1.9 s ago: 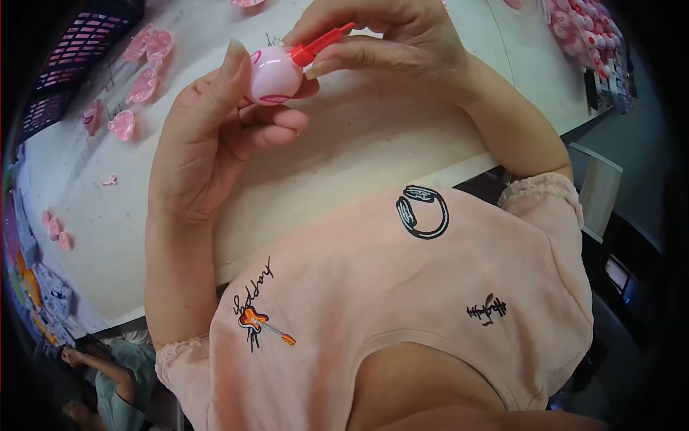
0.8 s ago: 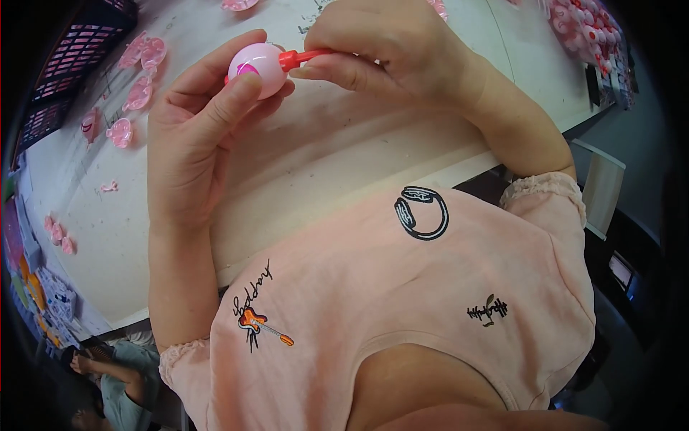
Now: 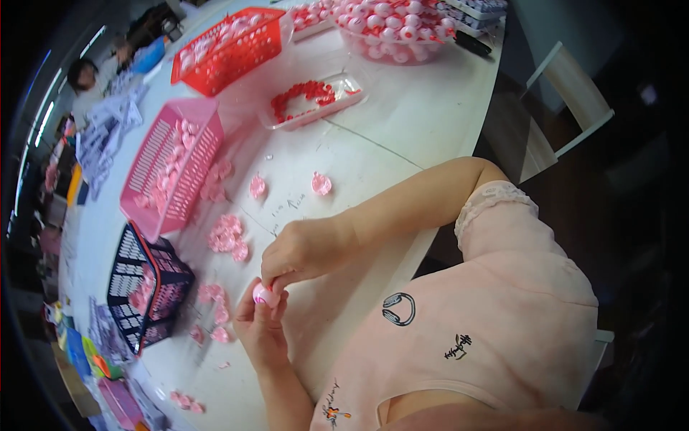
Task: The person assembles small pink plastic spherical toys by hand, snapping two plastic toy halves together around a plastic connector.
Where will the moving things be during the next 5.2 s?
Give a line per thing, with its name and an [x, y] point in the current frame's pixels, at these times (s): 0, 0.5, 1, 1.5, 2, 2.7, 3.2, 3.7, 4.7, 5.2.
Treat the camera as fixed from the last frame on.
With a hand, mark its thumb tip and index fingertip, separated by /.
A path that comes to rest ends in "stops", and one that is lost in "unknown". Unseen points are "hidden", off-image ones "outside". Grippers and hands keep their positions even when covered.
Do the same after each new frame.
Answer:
pink ball toy with red stem: [264, 294] [223, 21] hidden hidden hidden hidden hidden hidden hidden hidden
pink toy half with connector: [197, 335] [197, 335] [197, 335] [195, 331] [203, 293] [267, 287] [254, 296] [275, 297] [228, 298] [220, 297]
pink toy half with winking eye: [216, 293] [216, 293] [216, 293] [216, 293] [216, 293] [216, 293] [216, 293] [219, 281] [264, 260] [264, 260]
pink toy half with heart eye: hidden hidden hidden hidden hidden hidden hidden hidden [227, 257] [276, 280]
left hand: [258, 300]/[259, 280] [267, 298]/[260, 271] [324, 299]/[319, 274] [327, 301]/[320, 278] [259, 283]/[249, 267] [282, 286]/[253, 267] [273, 295]/[245, 281] [295, 301]/[269, 283] [240, 296]/[227, 279] [227, 298]/[216, 282]
right hand: [280, 292]/[274, 283] [232, 16]/[236, 11] [178, 235]/[174, 234] [199, 331]/[189, 326] [216, 288]/[203, 281] [267, 280]/[259, 274] [223, 276]/[206, 276] [224, 281]/[231, 281] [236, 256]/[241, 255] [256, 277]/[254, 267]

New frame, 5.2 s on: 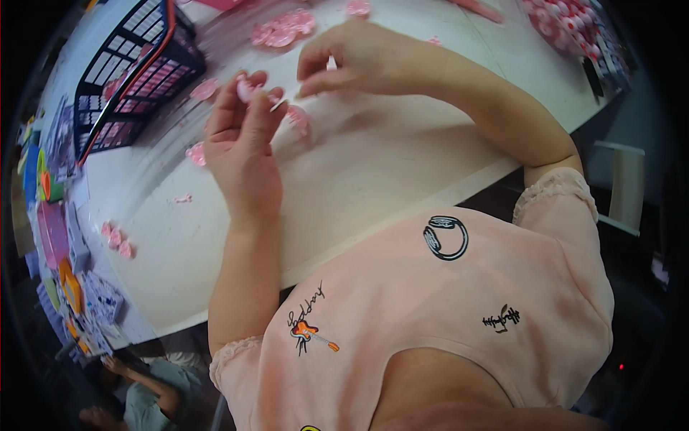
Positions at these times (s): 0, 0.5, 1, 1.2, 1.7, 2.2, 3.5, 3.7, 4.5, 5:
pink toy half with connector: [248, 91] [302, 98] [329, 111] [319, 114] [325, 112] [315, 114] [306, 63] [297, 67] [322, 81] [326, 82]
pink toy half shell: [205, 89] [201, 83] [301, 68] hidden hidden hidden hidden hidden hidden hidden
pink toy half with printed eye: hidden hidden hidden hidden hidden hidden hidden [367, 64] [364, 61] [350, 76]
left hand: [256, 97]/[249, 74] [320, 119]/[293, 75] [342, 132]/[324, 87] [335, 133]/[316, 91] [340, 134]/[323, 90] [329, 134]/[314, 95] [310, 74]/[309, 47] [301, 74]/[299, 51] [334, 90]/[323, 63] [339, 93]/[325, 65]
right hand: [306, 93]/[306, 83] [212, 85]/[201, 80] [309, 69]/[295, 61] [280, 31]/[269, 23] outside outside [369, 56]/[374, 48] [375, 51]/[378, 42] [376, 73]/[382, 53] [373, 96]/[356, 65]

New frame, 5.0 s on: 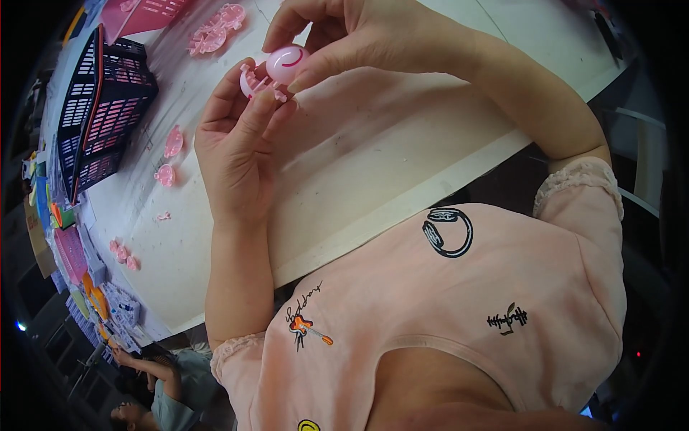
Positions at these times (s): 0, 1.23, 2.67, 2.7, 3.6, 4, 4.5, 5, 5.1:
pink toy half with connector: [253, 82] [264, 91] [273, 102] [272, 97] [262, 93] [257, 97] [258, 91] [265, 92] [266, 91]
pink toy half with printed eye: [287, 64] [296, 81] [340, 5] stops
pink toy half with heart eye: [395, 8] [395, 8] [395, 8] [395, 8] [352, 56] [360, 31] [281, 31] [286, 79] [287, 79]
left hand: [265, 92]/[253, 61] [281, 105]/[264, 66] [287, 112]/[269, 74] [284, 109]/[266, 73] [267, 103]/[258, 68] [264, 104]/[254, 69] [268, 107]/[247, 60] [281, 112]/[251, 64] [282, 110]/[253, 63]
right hand: [302, 86]/[281, 52] [310, 104]/[268, 53] [309, 98]/[293, 77] [310, 83]/[292, 60] [356, 64]/[385, 66] [382, 44]/[379, 23] [315, 45]/[291, 10] [311, 77]/[279, 51] [310, 78]/[276, 52]

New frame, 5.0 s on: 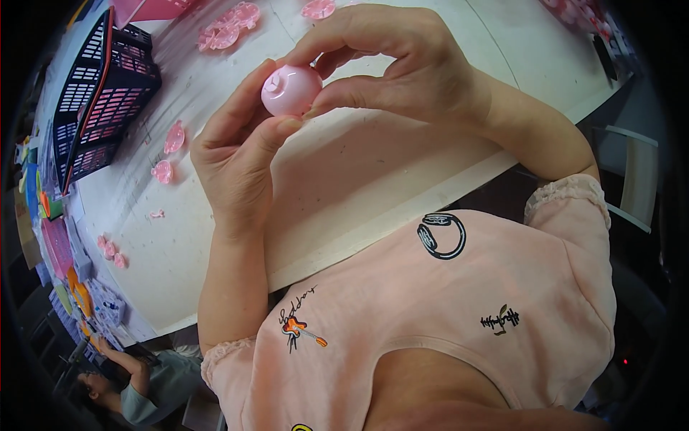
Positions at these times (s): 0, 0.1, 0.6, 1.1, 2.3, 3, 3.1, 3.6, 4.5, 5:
pink toy half with connector: [280, 95] [281, 93] [273, 98] [274, 103] [268, 94] [303, 102] [308, 105] [317, 108] [330, 125] [331, 130]
pink toy half with heart eye: [303, 84] [303, 83] [305, 88] [310, 96] [288, 86] [319, 90] [322, 93] [331, 107] [342, 125] [344, 133]
small red plastic cap: hidden hidden hidden hidden [341, 72] [339, 57] [333, 58] [330, 88] [341, 100] [341, 114]
left hand: [294, 116]/[266, 65] [295, 114]/[269, 64] [272, 114]/[273, 75] [257, 117]/[265, 76] [250, 102]/[266, 61] [305, 113]/[301, 68] [315, 116]/[304, 71] [327, 126]/[314, 79] [326, 131]/[327, 86] [328, 139]/[326, 95]
right hand: [326, 85]/[301, 55] [325, 86]/[298, 56] [309, 112]/[287, 87] outside [350, 70]/[358, 65] [360, 64]/[357, 55] [357, 65]/[352, 54] [355, 91]/[339, 73] [360, 114]/[337, 88] [363, 126]/[340, 101]

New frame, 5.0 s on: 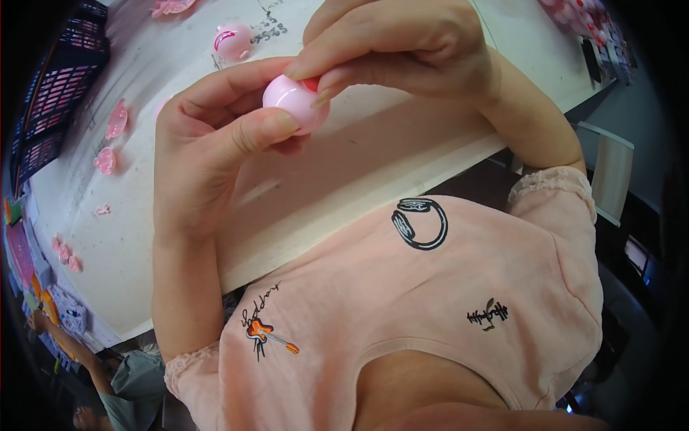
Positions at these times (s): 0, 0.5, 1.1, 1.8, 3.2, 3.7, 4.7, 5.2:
pink toy half with connector: [293, 106] [288, 89] [287, 86] [290, 90] [291, 95] [293, 94] [257, 74] [292, 87]
pink toy half with heart eye: [311, 108] [306, 88] [307, 88] [308, 91] [308, 98] [310, 96] [276, 77] [306, 87]
small red plastic cap: [310, 83] [304, 61] [297, 66] [311, 69] [306, 73] [309, 73] [276, 59] [314, 76]
left hand: [289, 116]/[290, 64] [279, 97]/[286, 46] [288, 97]/[287, 48] [283, 107]/[284, 51] [277, 99]/[290, 57] [286, 107]/[291, 58] [264, 99]/[251, 37] [302, 112]/[295, 52]
right hand: [338, 99]/[311, 66] [330, 78]/[296, 40] [326, 80]/[298, 44] [340, 84]/[308, 45] [332, 90]/[306, 50] [334, 90]/[310, 55] [297, 43]/[290, 30] [298, 55]/[296, 81]

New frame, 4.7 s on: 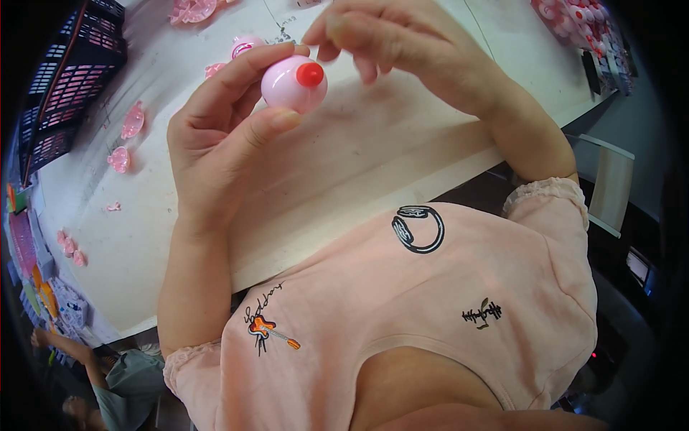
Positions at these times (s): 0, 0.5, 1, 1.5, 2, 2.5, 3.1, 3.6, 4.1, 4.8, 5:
pink toy half with connector: [291, 87] [320, 102] [278, 72] [308, 92] [317, 107] [306, 87] [316, 100] [298, 80] [299, 82] [300, 84] [305, 87]
pink toy half with heart eye: [309, 92] [333, 103] [297, 75] [325, 98] [334, 113] [323, 92] [331, 106] [318, 81] [318, 85] [314, 66] [319, 68]
small red plastic cap: [310, 74] [343, 93] [292, 53] [334, 78] [349, 99] [326, 73] [344, 96] [310, 57] [318, 62] [323, 71] [329, 74]
left hand: [297, 112]/[285, 50] [328, 126]/[325, 68] [288, 92]/[275, 35] [319, 112]/[303, 53] [323, 126]/[315, 66] [309, 113]/[292, 48] [306, 120]/[313, 58] [297, 97]/[286, 42] [299, 95]/[299, 43] [310, 111]/[290, 44] [309, 116]/[296, 49]
right hand: [337, 63]/[325, 47] [332, 73]/[323, 96] [333, 24]/[316, 42] [353, 85]/[343, 62] [370, 117]/[359, 85] [383, 41]/[337, 29] [326, 74]/[329, 107] [326, 33]/[318, 67] [346, 81]/[316, 45] [316, 88]/[291, 74] [324, 90]/[301, 80]

